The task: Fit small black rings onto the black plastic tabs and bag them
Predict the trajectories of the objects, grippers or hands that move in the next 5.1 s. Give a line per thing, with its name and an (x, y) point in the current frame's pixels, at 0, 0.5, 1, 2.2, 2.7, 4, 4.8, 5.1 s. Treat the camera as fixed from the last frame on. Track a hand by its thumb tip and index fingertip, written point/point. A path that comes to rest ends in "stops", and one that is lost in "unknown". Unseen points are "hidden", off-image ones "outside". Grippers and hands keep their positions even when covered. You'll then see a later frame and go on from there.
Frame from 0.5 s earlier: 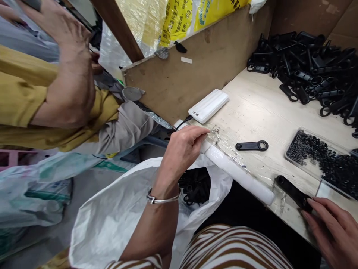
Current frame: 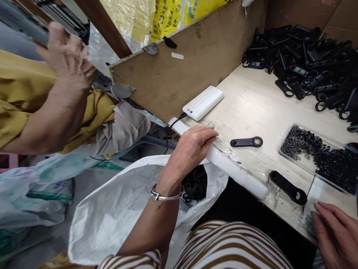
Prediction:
black plastic tab: (288, 187) (288, 187) (299, 191) (300, 191) (300, 191) hidden hidden (299, 192)
small black ring: hidden hidden hidden hidden (354, 199) (334, 206) (329, 209) (328, 207)
right hand: (314, 218)/(318, 208) outside (356, 204)/(349, 196) (334, 166)/(329, 169) (356, 206)/(355, 196) (333, 217)/(330, 214) (330, 214)/(324, 214) (332, 212)/(326, 214)

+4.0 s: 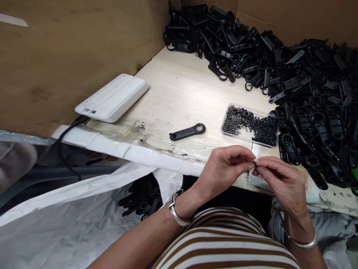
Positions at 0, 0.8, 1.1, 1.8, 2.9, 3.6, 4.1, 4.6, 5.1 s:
black plastic tab: hidden hidden (235, 160) (240, 161) (247, 157) (242, 164) (243, 164) (247, 164) (249, 163)
left hand: (256, 167)/(256, 164) (253, 169)/(254, 168) (230, 158)/(235, 153) (232, 166)/(233, 164) (245, 162)/(246, 169) (234, 157)/(245, 159) (237, 168)/(242, 163) stops
right hand: (258, 168)/(254, 167) (257, 167)/(254, 168) (260, 165)/(258, 168) (253, 166)/(250, 169) (251, 167)/(248, 174) (254, 168)/(251, 171) (256, 168)/(254, 172) (252, 169)/(250, 173) (250, 167)/(250, 176)

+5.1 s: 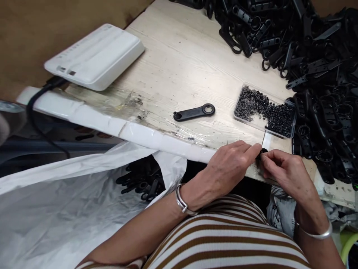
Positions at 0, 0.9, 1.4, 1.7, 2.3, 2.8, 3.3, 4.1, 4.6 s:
black plastic tab: (261, 153) (261, 153) (265, 152) (266, 151) (326, 150) hidden hidden hidden hidden
black plastic tab: (194, 113) (194, 113) (194, 113) (194, 113) (197, 112) (206, 113) (249, 150) (255, 148) (254, 145)
left hand: (248, 157)/(256, 153) (251, 155)/(257, 155) (262, 154)/(266, 152) (265, 155)/(269, 154) (197, 114)/(200, 107) (202, 115)/(208, 110) (234, 141)/(249, 143) (245, 151)/(247, 147) (248, 151)/(245, 145)
right hand: (262, 157)/(260, 166) (258, 156)/(258, 164) (269, 155)/(270, 141) (265, 151)/(265, 142) (339, 149)/(345, 127) (354, 105)/(336, 107) (316, 138)/(308, 128) (267, 148)/(257, 144) (270, 145)/(264, 151)

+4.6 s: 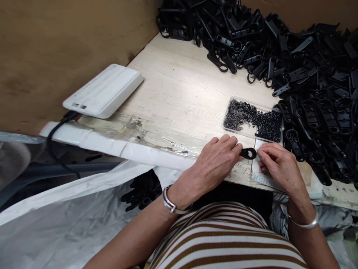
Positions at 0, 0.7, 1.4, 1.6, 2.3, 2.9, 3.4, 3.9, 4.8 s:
small black ring: hidden hidden hidden hidden hidden hidden hidden (270, 153) (255, 163)
left hand: (241, 159)/(237, 154) (241, 160)/(237, 155) (240, 160)/(236, 159) (241, 162)/(236, 157) (240, 124)/(241, 133) (242, 121)/(245, 125) (230, 130)/(239, 132) (242, 152)/(244, 153) (255, 170)/(252, 166)
right hand: (260, 151)/(256, 158) (253, 159)/(247, 159) (250, 158)/(248, 164) (257, 153)/(252, 156) (257, 126)/(255, 130) (256, 126)/(254, 130) (257, 128)/(254, 130) (268, 157)/(271, 151) (253, 168)/(257, 164)

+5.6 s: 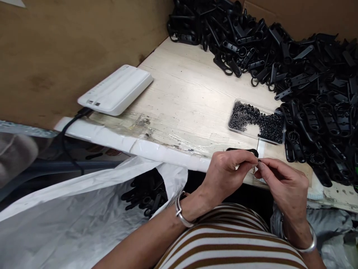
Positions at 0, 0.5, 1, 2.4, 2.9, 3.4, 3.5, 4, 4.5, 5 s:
black plastic tab: (244, 151) (244, 153) (244, 155) (243, 155) (244, 152) (254, 155) (256, 155) (261, 155) hidden hidden
left hand: (252, 162)/(259, 165) (239, 159)/(240, 161) (236, 158)/(238, 166) (234, 162)/(235, 170) (233, 158)/(237, 166) (247, 163)/(252, 168) (249, 165)/(254, 169) (258, 166)/(261, 169) (236, 140)/(236, 139) (235, 116)/(231, 111)
right hand: (259, 163)/(256, 164) (265, 160)/(262, 164) (256, 158)/(254, 163) (253, 159)/(253, 169) (257, 154)/(260, 150) (256, 155)/(262, 145) (258, 155)/(262, 147) (269, 154)/(269, 136) outside outside

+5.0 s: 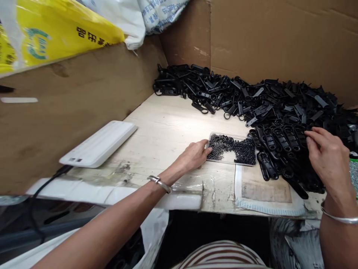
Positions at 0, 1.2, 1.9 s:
clear tray of small black parts: (231, 149) (223, 153) (221, 155)
left hand: (211, 147)/(209, 143) (203, 158)/(201, 154) (198, 157)/(202, 151)
right hand: (309, 138)/(301, 131) (218, 160)/(211, 160) (210, 155)/(204, 157)

